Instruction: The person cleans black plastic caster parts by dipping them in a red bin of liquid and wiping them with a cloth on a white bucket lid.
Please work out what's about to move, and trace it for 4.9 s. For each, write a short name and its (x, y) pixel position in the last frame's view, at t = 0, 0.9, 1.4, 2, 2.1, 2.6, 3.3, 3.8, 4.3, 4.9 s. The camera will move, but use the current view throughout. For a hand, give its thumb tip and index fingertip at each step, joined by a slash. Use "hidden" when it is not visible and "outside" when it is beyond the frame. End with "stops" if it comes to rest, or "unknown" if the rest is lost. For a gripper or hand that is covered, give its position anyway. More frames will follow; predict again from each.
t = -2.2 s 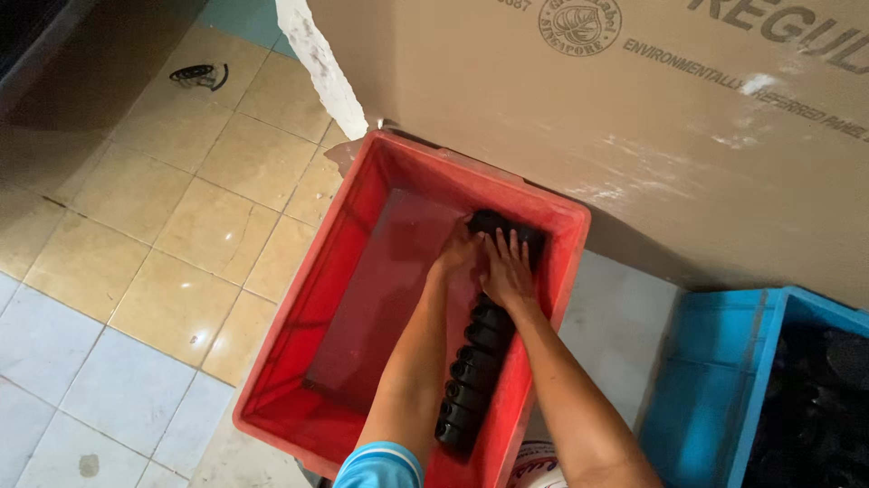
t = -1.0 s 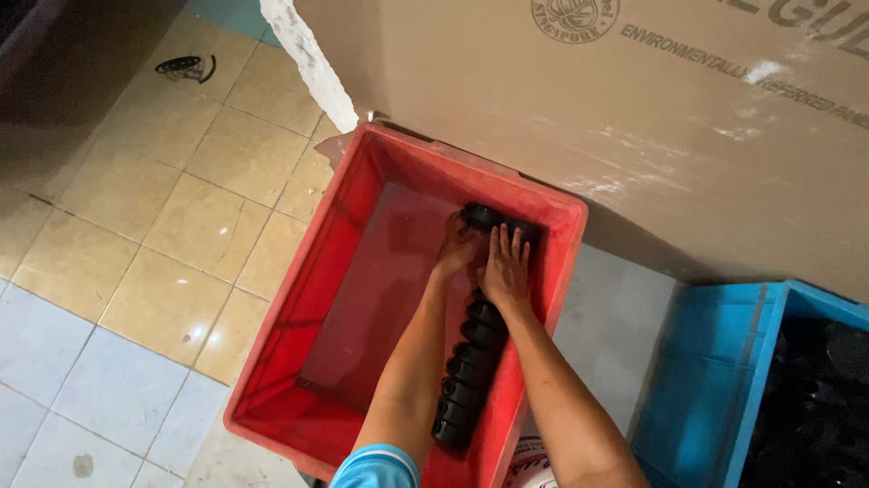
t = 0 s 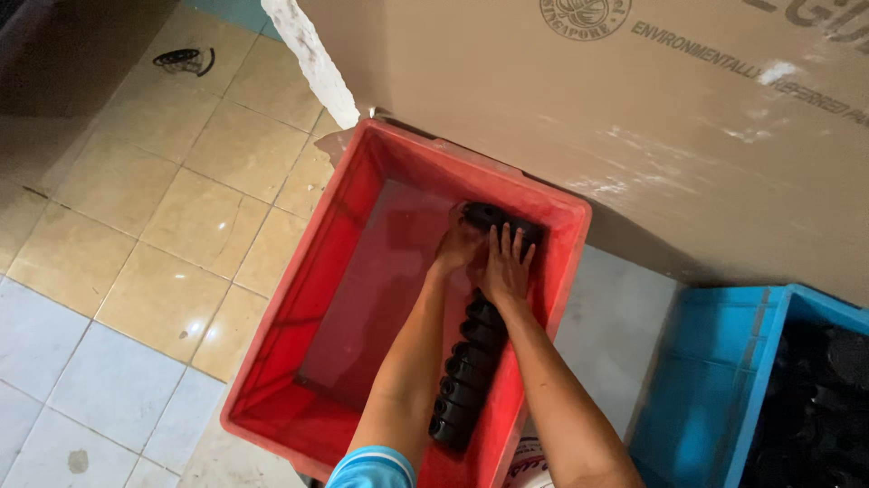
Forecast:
left hand: (487, 232)/(477, 205) (486, 241)/(469, 204) (487, 240)/(465, 212) (480, 250)/(464, 206) (482, 248)/(466, 207) (494, 247)/(476, 222) (494, 234)/(465, 206) (494, 230)/(458, 207) (448, 274)/(427, 267) (439, 353)/(425, 374)
right hand: (481, 271)/(494, 226) (483, 268)/(500, 227) (486, 267)/(504, 226) (486, 267)/(502, 226) (487, 267)/(500, 225) (486, 268)/(499, 227) (486, 267)/(502, 230) (485, 266)/(501, 229) (482, 274)/(493, 233) (469, 328)/(462, 304)

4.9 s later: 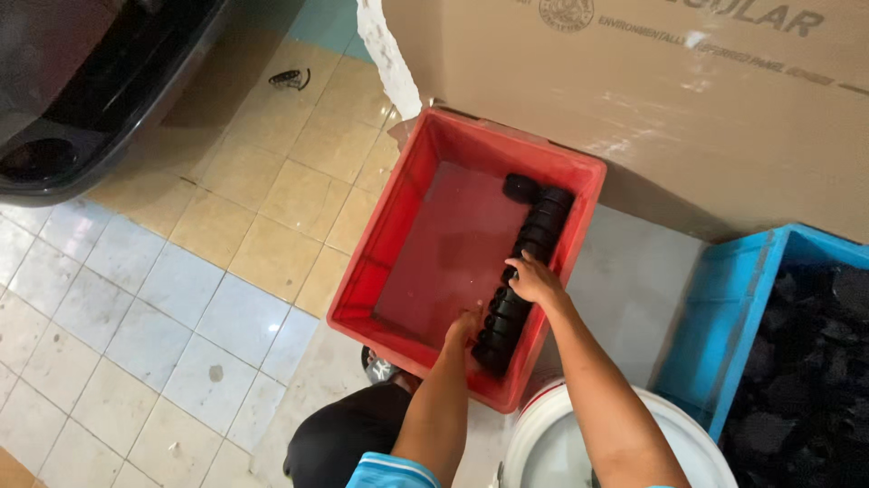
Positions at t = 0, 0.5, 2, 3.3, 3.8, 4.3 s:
left hand: (486, 305)/(474, 328) (501, 287)/(491, 286) (776, 433)/(821, 399) outside outside (826, 452)/(867, 355)
right hand: (510, 279)/(505, 261) (520, 279)/(510, 259) outside outside outside outside

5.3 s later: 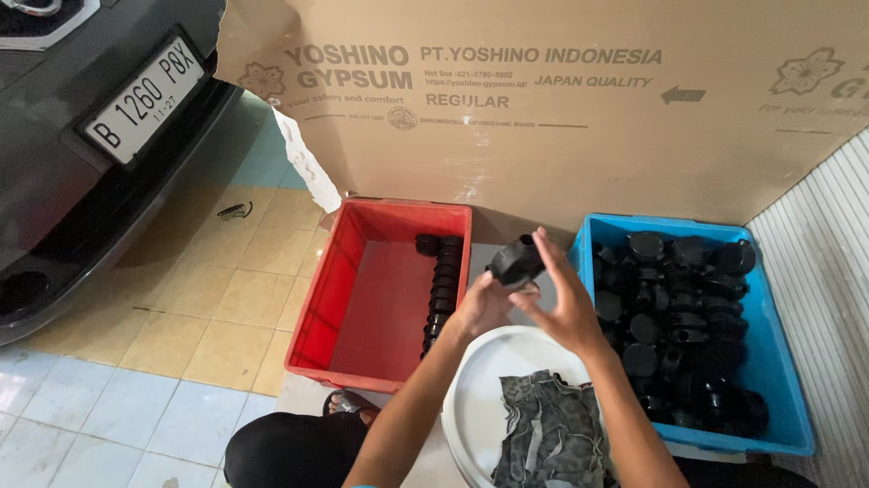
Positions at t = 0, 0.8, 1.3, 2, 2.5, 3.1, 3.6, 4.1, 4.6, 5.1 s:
black round plastic part: (516, 263) (522, 303) (499, 356) (511, 366) stops
gray patterned cloth: (554, 431) (554, 431) (551, 437) (546, 415) (552, 411) (551, 407) (564, 423) (574, 423) (575, 421) (563, 407)
left hand: (494, 275)/(526, 261) (520, 339)/(499, 267) (499, 388)/(484, 335) (509, 400)/(503, 346) (513, 400)/(497, 346) (511, 399)/(498, 344) stops
right hand: (511, 298)/(533, 235) (552, 323)/(549, 289) (507, 414)/(523, 385) (514, 401)/(509, 369) (510, 404)/(499, 366) (507, 395)/(501, 358) (515, 419)/(500, 377) (534, 411)/(520, 375) (553, 411)/(520, 374) (535, 389)/(523, 355)

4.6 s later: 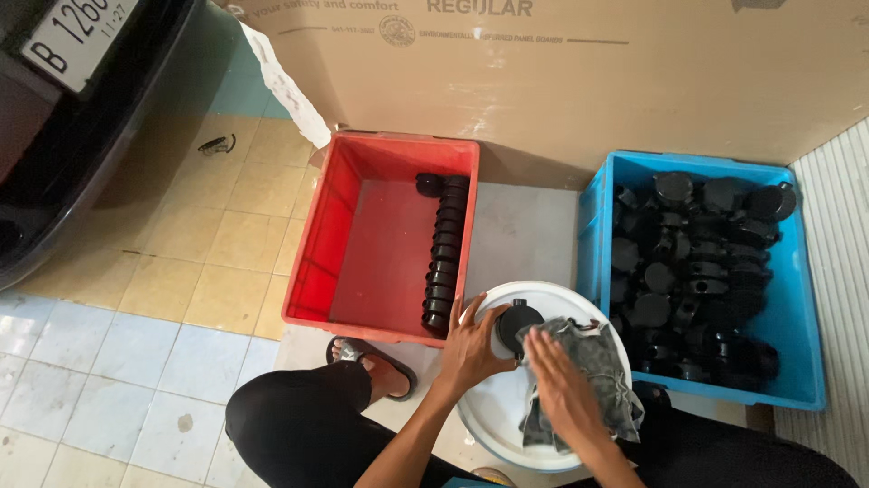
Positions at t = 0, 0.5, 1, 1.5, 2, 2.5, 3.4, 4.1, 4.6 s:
gray patterned cloth: (580, 381) (569, 366) (568, 367) (567, 365) (573, 369) (570, 365) (567, 359) (570, 359) (582, 373)
right hand: (558, 374)/(526, 338) (540, 352)/(530, 317) (541, 354)/(528, 320) (538, 354)/(528, 318) (540, 359)/(529, 323) (532, 357)/(514, 322) (528, 349)/(502, 320) (516, 357)/(498, 326) (544, 371)/(520, 339)

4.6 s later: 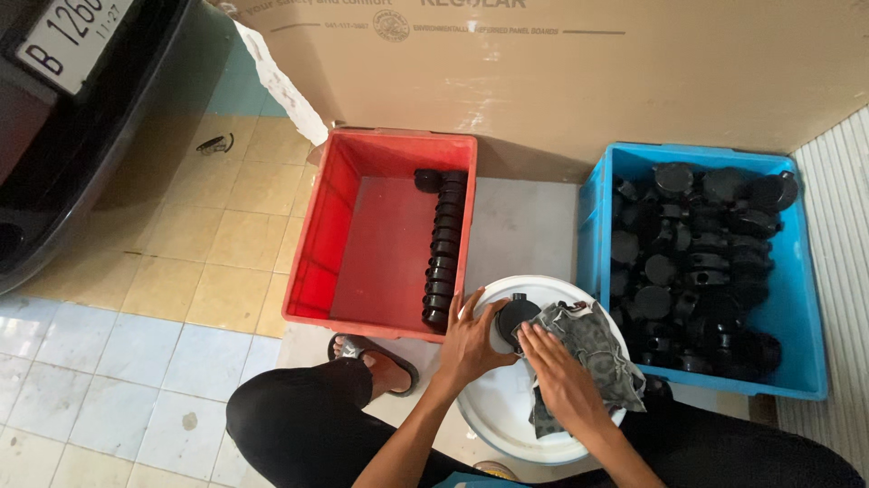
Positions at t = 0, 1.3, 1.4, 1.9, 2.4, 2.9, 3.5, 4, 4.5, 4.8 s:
right hand: (543, 364)/(519, 333) (538, 372)/(515, 339) (548, 369)/(521, 335) (553, 362)/(520, 328) (546, 364)/(521, 327) (525, 372)/(501, 338) (525, 368)/(503, 334) (545, 346)/(525, 311) (541, 385)/(519, 353) (545, 373)/(535, 339)

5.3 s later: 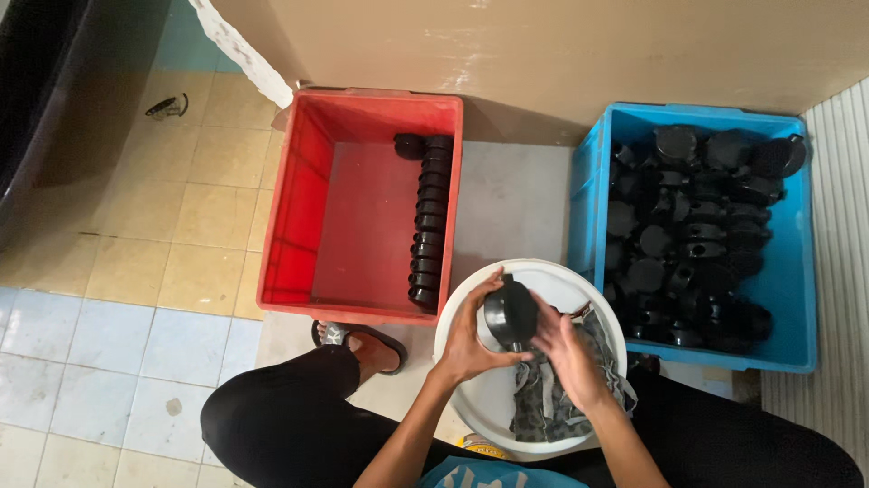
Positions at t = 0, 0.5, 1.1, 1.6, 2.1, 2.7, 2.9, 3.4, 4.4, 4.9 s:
gray patterned cloth: (570, 375) (570, 375) (571, 369) (574, 369) (569, 364) (556, 350) (557, 350) (551, 344) (553, 358) (565, 374)
left hand: (529, 359)/(502, 286) (532, 347)/(486, 278) (519, 345)/(474, 272) (521, 350)/(495, 281) (503, 350)/(491, 284) (499, 343)/(495, 284) (506, 349)/(495, 292) (500, 342)/(494, 292) (474, 332)/(492, 293) (501, 337)/(493, 293)
right hand: (566, 318)/(530, 292) (564, 339)/(558, 317) (507, 360)/(509, 343) (541, 364)/(544, 331) (552, 353)/(567, 329) (509, 337)/(500, 311) (515, 341)/(548, 299) (508, 341)/(494, 315) (516, 354)/(491, 323) (536, 369)/(510, 337)

